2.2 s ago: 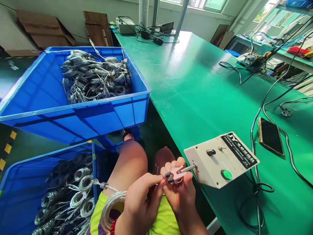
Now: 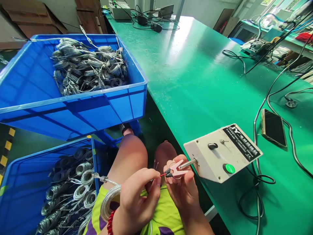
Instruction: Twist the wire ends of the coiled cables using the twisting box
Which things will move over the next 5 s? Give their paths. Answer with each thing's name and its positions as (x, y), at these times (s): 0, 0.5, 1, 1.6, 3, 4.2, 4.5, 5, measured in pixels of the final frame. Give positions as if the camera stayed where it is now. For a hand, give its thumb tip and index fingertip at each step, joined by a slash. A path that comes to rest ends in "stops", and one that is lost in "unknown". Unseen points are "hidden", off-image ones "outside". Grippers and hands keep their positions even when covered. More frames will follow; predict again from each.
coiled silver cable: (111, 202) (113, 201) (112, 202) (105, 209) (103, 211) (109, 204) (114, 200) (113, 202)
left hand: (155, 178)/(162, 180) (156, 177)/(163, 178) (156, 177)/(163, 179) (152, 186)/(157, 188) (152, 201)/(159, 206) (154, 175)/(158, 179) (158, 175)/(163, 180) (158, 177)/(163, 182)
right hand: (189, 169)/(177, 161) (190, 170)/(177, 164) (189, 171)/(175, 163) (170, 185)/(162, 180) (153, 205)/(154, 197) (185, 166)/(171, 161) (183, 168)/(173, 159) (187, 167)/(174, 158)

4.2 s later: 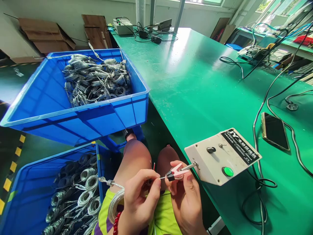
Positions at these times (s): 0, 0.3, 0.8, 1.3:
left hand: (157, 179)/(161, 183) (161, 178)/(165, 183) (161, 181)/(166, 185) (158, 184)/(162, 189)
right hand: (186, 170)/(173, 165) (185, 172)/(175, 164) (189, 171)/(176, 162) (183, 179)/(176, 186)

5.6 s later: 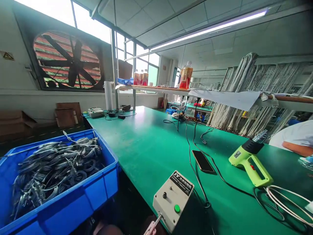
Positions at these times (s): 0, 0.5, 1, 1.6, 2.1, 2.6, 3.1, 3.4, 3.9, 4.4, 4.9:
pink twisting clip: (151, 229) (151, 229) (151, 229) outside outside outside outside outside outside outside outside

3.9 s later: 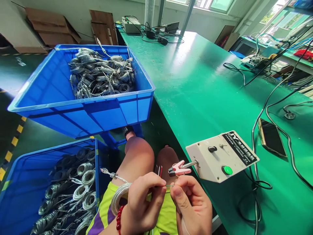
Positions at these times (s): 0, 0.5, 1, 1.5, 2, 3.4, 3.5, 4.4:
left hand: (161, 187)/(165, 187) (159, 179)/(164, 177) (161, 178)/(167, 176) (161, 177)/(166, 175) (158, 179)/(163, 180) (161, 196)/(166, 194) (162, 198)/(166, 196) (158, 203)/(162, 207)
right hand: (173, 186)/(173, 189) (193, 168)/(176, 158) (192, 166)/(179, 160) (194, 169)/(178, 157) (186, 179)/(180, 179) (164, 191)/(163, 194) (163, 194)/(163, 194) (167, 208)/(170, 205)

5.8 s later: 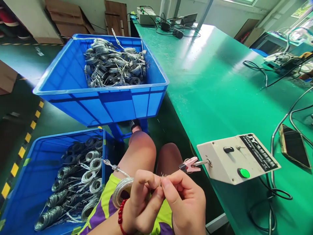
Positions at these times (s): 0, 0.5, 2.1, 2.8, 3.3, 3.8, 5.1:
coiled silver cable: (123, 191) (111, 193) (75, 212) (40, 227) (64, 207) (90, 196) hidden
left hand: (158, 193)/(153, 192) (148, 183)/(145, 186) (112, 204)/(75, 201) (20, 220)/(34, 212) (49, 206)/(58, 200) (79, 190)/(83, 189) unknown
right hand: (162, 176)/(161, 192) (149, 167)/(151, 180) (101, 209)/(100, 193) (137, 164)/(133, 166) (141, 163)/(137, 162) stops

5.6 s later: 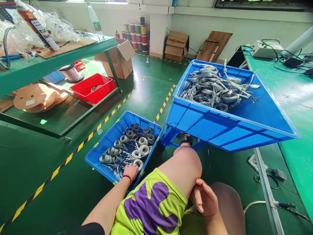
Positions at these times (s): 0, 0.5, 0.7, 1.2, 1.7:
left hand: (141, 163)/(140, 161) (139, 164)/(137, 162) (139, 165)/(138, 162) (135, 162)/(135, 160) (136, 175)/(135, 171)

